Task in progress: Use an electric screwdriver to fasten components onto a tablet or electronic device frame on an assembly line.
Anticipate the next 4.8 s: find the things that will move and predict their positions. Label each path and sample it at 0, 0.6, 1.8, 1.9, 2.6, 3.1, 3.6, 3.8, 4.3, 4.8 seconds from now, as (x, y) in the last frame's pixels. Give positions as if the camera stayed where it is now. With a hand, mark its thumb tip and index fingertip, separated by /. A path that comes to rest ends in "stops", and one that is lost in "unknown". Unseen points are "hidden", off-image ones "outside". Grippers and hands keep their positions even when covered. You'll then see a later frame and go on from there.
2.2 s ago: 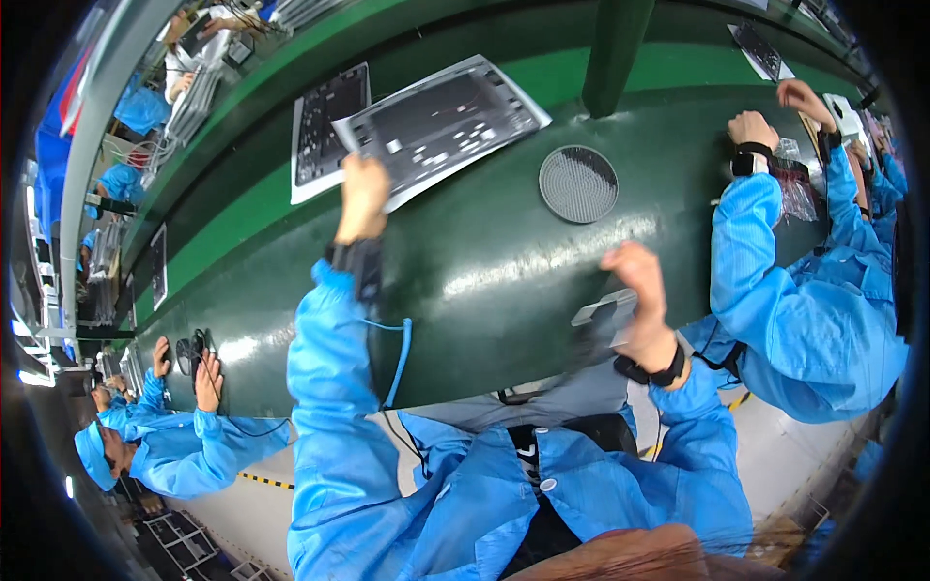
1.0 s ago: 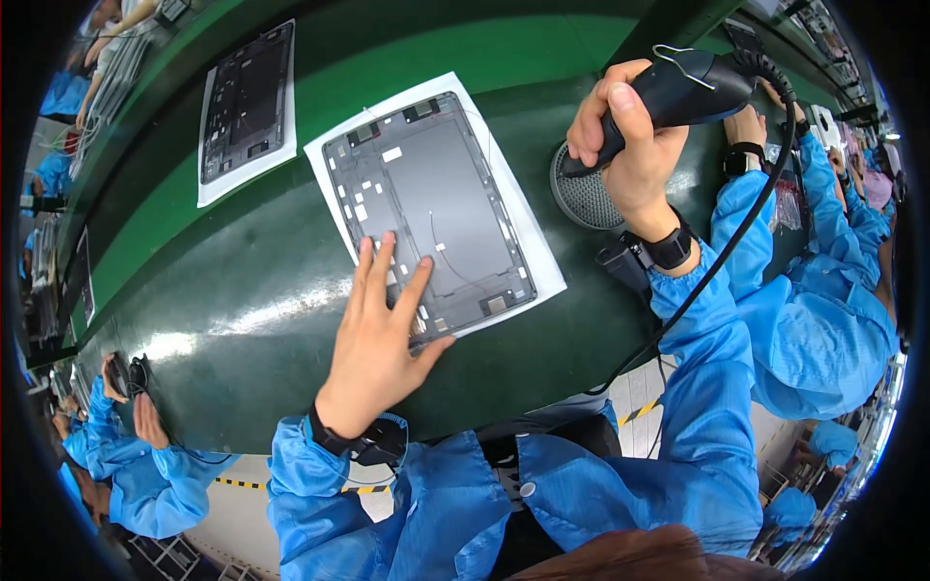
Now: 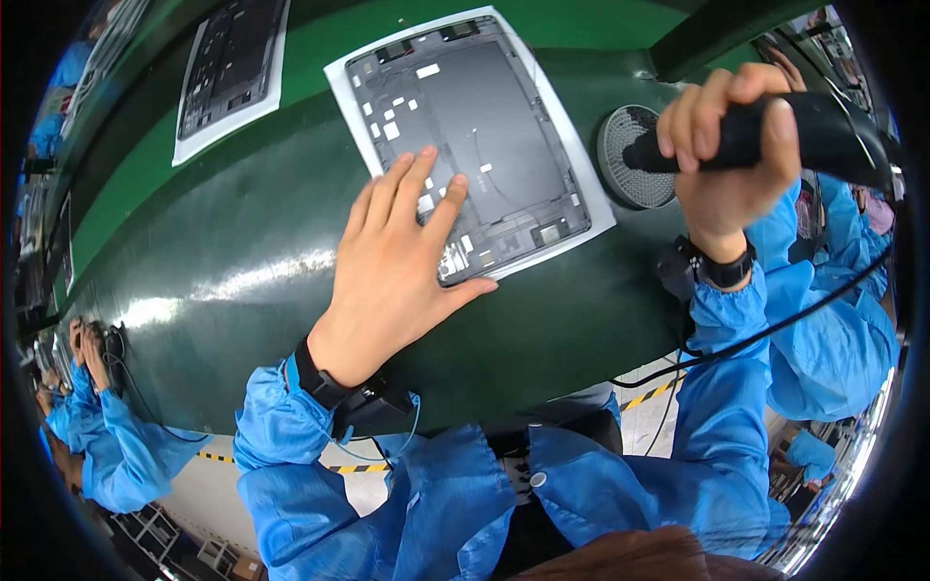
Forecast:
tablet frame on white sheet: (468, 150) (442, 156) (448, 155) (450, 154) (448, 158) (468, 156) (460, 157) (457, 157) (475, 158) (472, 155)
black corded electric screwdriver: (756, 137) (631, 209) (629, 217) (634, 211) (742, 168) (743, 165) (741, 168) (740, 178) (678, 202) (670, 220)
left hand: (475, 280)/(464, 185) (487, 270)/(510, 233) (493, 264)/(508, 233) (489, 271)/(512, 232) (443, 293)/(462, 238) (450, 300)/(457, 232) unknown
right hand: (780, 110)/(738, 85) (677, 207)/(619, 152) (637, 239)/(613, 158) (636, 231)/(610, 156) (763, 143)/(733, 126) (752, 146)/(728, 131) (753, 144)/(726, 133) (787, 165)/(748, 137) (713, 193)/(667, 156) (704, 233)/(666, 179)

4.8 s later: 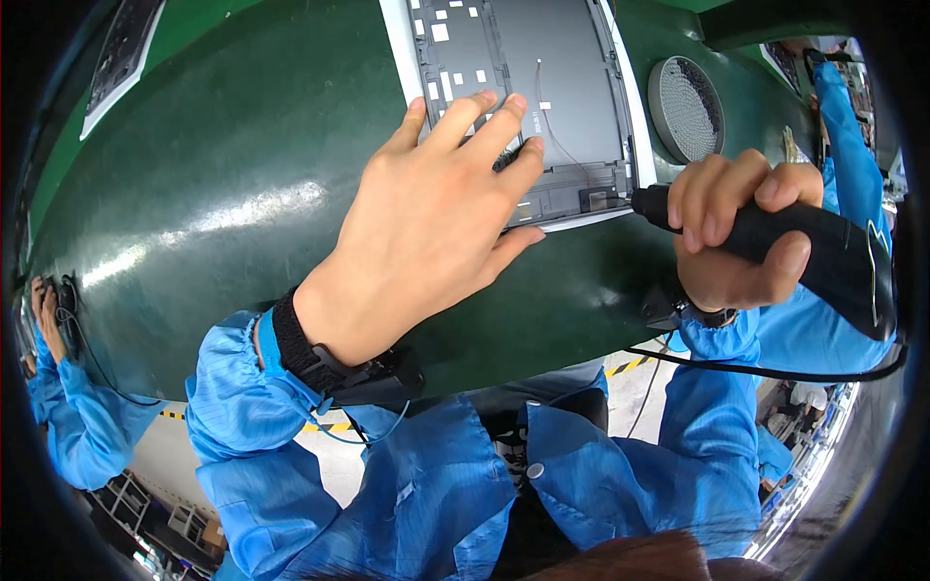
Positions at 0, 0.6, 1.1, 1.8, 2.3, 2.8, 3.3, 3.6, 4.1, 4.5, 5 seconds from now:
tablet frame on white sheet: (523, 87) (498, 101) (493, 87) (531, 47) (462, 66) outside outside outside stops
black corded electric screwdriver: (770, 237) (754, 220) (764, 203) (687, 103) (563, 154) (586, 117) (577, 116) (588, 108) (591, 119) (574, 114) (564, 112)
left hand: (517, 226)/(532, 150) (504, 224)/(519, 152) (495, 229)/(510, 153) (483, 237)/(542, 184) (374, 66)/(372, 47) outside (374, 7)/outside (394, 1)/outside (410, 5)/outside stops
right hand: (807, 265)/(771, 186) (796, 231)/(753, 156) (832, 232)/(776, 152) (649, 162)/(653, 144) (583, 224)/(577, 125) (592, 126)/(562, 100) (573, 121)/(592, 82) (570, 120)/(593, 94) (573, 119)/(601, 84) (570, 119)/(596, 81) (569, 111)/(586, 82)

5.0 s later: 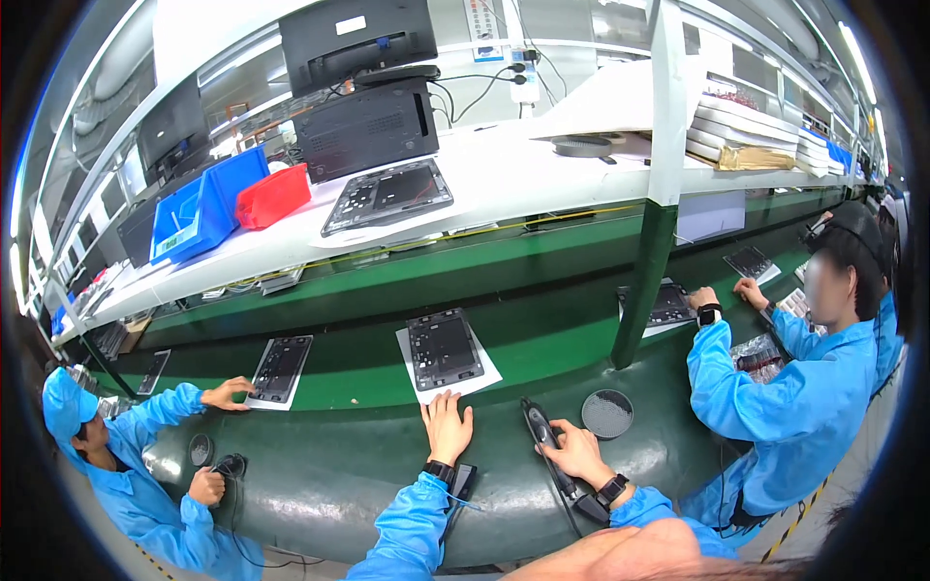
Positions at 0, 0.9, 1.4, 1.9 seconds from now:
right hand: (542, 446)/(553, 430) (597, 185)/(606, 170) (603, 171)/(591, 157) (593, 159)/(611, 173)

